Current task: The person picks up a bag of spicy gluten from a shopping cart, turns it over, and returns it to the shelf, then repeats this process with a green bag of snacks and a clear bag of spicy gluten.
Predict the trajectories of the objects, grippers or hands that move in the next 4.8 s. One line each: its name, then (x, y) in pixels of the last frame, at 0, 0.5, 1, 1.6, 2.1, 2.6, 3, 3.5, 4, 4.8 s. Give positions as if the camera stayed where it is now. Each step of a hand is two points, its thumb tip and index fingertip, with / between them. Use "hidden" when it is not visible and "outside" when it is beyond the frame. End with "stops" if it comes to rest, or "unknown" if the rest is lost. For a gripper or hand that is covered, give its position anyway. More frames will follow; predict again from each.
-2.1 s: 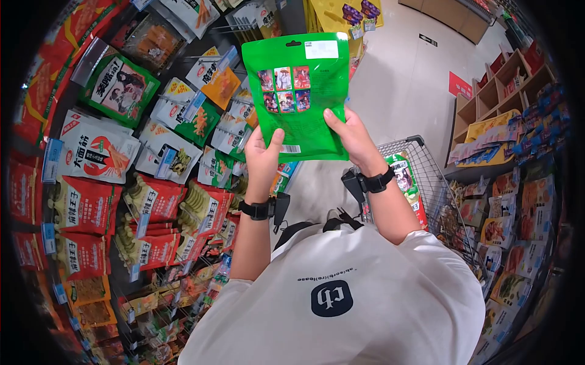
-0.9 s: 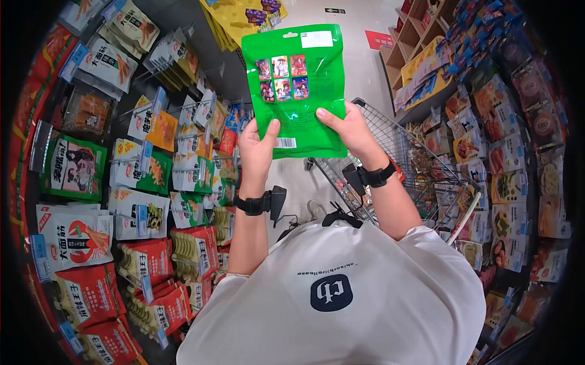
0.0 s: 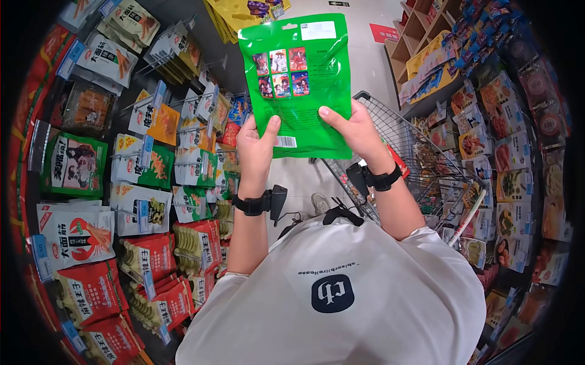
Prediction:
green snack bag with cartoon figures: (297, 87) (305, 83) (304, 84) (305, 86) (316, 86) (310, 84) (309, 84) (305, 87) (290, 91) (145, 122)
left hand: (276, 117)/(275, 110) (283, 114)/(281, 107) (283, 115)/(281, 109) (284, 118)/(282, 112) (292, 122)/(286, 109) (305, 124)/(284, 101) (307, 125)/(287, 102) (305, 127)/(286, 104) (296, 134)/(276, 107) (198, 149)/(174, 134)
right hand: (322, 110)/(317, 101) (329, 110)/(322, 102) (327, 110)/(323, 100) (329, 112)/(325, 103) (338, 108)/(332, 97) (331, 119)/(332, 93) (333, 119)/(334, 95) (330, 121)/(332, 98) (322, 122)/(324, 98) (221, 126)/(236, 76)

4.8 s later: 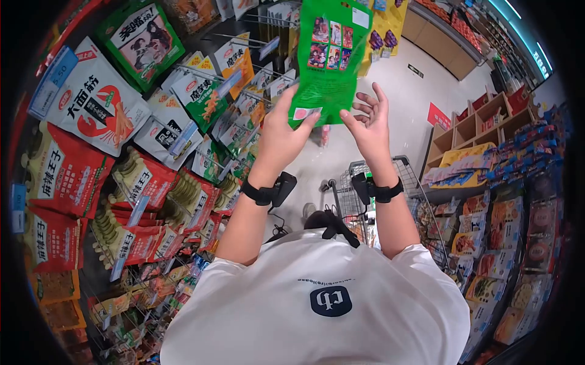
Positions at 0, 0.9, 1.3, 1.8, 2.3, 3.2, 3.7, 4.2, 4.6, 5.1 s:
green snack bag with cartoon figures: (330, 62) (247, 29) (186, 54) (173, 41) (172, 43) (149, 42) stops
left hand: (319, 117)/(305, 90) (242, 40)/(221, 36) (195, 68)/(174, 70) (177, 55)/(157, 58) (174, 51)/(154, 51) (152, 57)/(130, 64) (174, 80)/(157, 70) (242, 229)/(241, 227) (243, 244)/(244, 247) (259, 212)/(258, 217)
right hand: (343, 114)/(369, 87) (275, 26)/(259, 23) (218, 32)/(210, 31) (202, 14)/(193, 12) (197, 13)/(189, 14) (167, 25)/(170, 23) (221, 25)/(223, 5) (338, 105)/(335, 100) (375, 203)/(378, 200) (385, 261)/(382, 262)

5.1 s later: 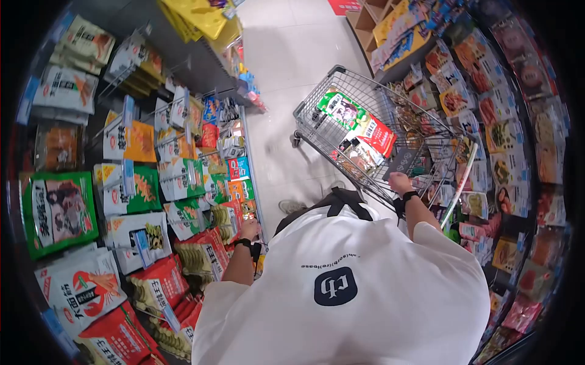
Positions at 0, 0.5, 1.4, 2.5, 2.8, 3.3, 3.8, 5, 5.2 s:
green snack bag with cartoon figures: (342, 110) (342, 110) (341, 111) (333, 126) (334, 121) (354, 105) (386, 82) (272, 67) (248, 71)
left hand: (256, 220)/(259, 224) (281, 169)/(282, 172) (343, 116)/(342, 121) (331, 121)/(332, 125) (332, 111)/(332, 116) (355, 98)/(350, 89) (399, 89)/(392, 69) (245, 105)/(249, 100) (220, 113)/(226, 106)
right hand: (392, 173)/(390, 175) (400, 152)/(397, 153) (359, 112)/(360, 117) (349, 115)/(352, 115) (351, 111)/(354, 110) (381, 104)/(382, 102) (430, 105)/(428, 98) (316, 81)/(305, 83) (286, 78)/(277, 81)

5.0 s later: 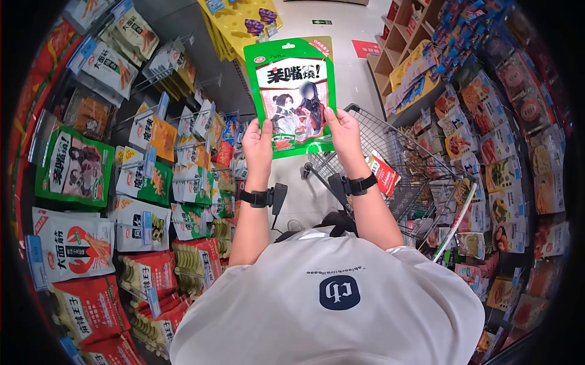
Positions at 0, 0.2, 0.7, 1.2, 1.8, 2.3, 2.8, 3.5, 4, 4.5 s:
green snack bag with cartoon figures: (293, 97) (267, 96) (257, 78) (259, 78) (257, 86) (260, 84) (259, 87) (283, 49) (268, 80) (264, 83)
left hand: (268, 120)/(271, 117) (246, 122)/(251, 119) (234, 108)/(243, 110) (240, 109)/(251, 105) (238, 116)/(247, 112) (242, 111)/(251, 107) (239, 115)/(249, 111) (298, 101)/(293, 89) (264, 107)/(254, 104) (262, 112)/(256, 109)
right hand: (328, 108)/(319, 110) (304, 103)/(296, 105) (291, 78)/(283, 83) (289, 75)/(282, 81) (286, 81)/(276, 86) (289, 77)/(281, 83) (288, 80)/(280, 86) (287, 74)/(279, 72) (293, 86)/(280, 85) (291, 91)/(279, 89)

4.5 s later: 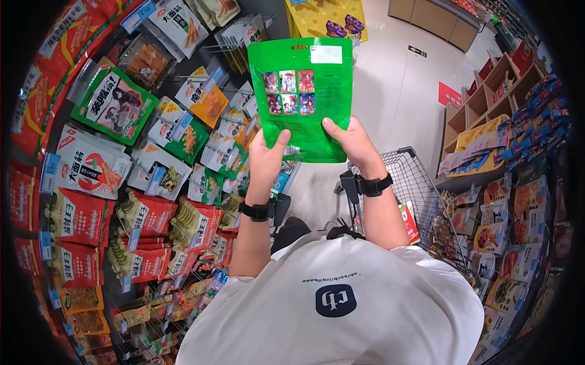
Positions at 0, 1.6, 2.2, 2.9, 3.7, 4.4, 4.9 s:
green snack bag with cartoon figures: (303, 100) (303, 94) (306, 94) (304, 93) (299, 83) (309, 74) (295, 76)
left hand: (288, 129)/(286, 123) (289, 124)/(289, 118) (292, 123)/(291, 118) (291, 121)/(291, 117) (284, 106)/(286, 105) (291, 93)/(294, 93) (261, 87)/(278, 88)
right hand: (325, 120)/(317, 111) (326, 113)/(317, 108) (328, 112)/(319, 108) (326, 110)/(318, 106) (318, 98)/(312, 95) (327, 89)/(322, 88) (311, 85)/(310, 82)

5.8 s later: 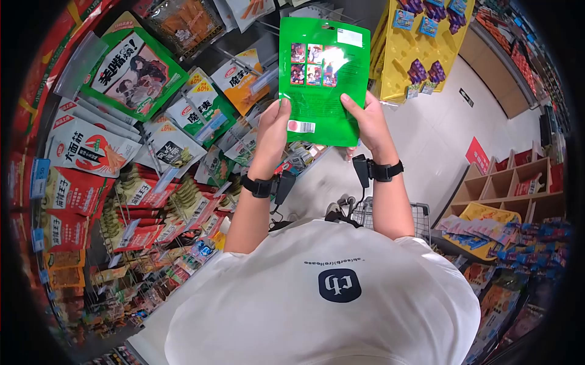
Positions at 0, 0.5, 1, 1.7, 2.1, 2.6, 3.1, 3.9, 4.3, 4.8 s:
green snack bag with cartoon figures: (323, 82) (256, 48) (226, 26) (141, 105) (134, 98) (132, 101) (132, 85) (133, 77) stops
left hand: (286, 100)/(300, 101) (261, 97)/(270, 99) (265, 120)/(261, 93) (149, 151)/(131, 144) (134, 142)/(117, 136) (134, 143)/(120, 138) (131, 117)/(117, 117) (143, 134)/(131, 124) (297, 161)/(297, 153) (301, 184)/(299, 180)
right hand: (344, 96)/(339, 88) (299, 83)/(304, 56) (247, 73)/(244, 48) (165, 105)/(158, 96) (155, 93)/(151, 85) (153, 95)/(150, 85) (147, 82)/(144, 81) (205, 85)/(205, 67) (362, 163)/(362, 157) (366, 276)/(362, 275)

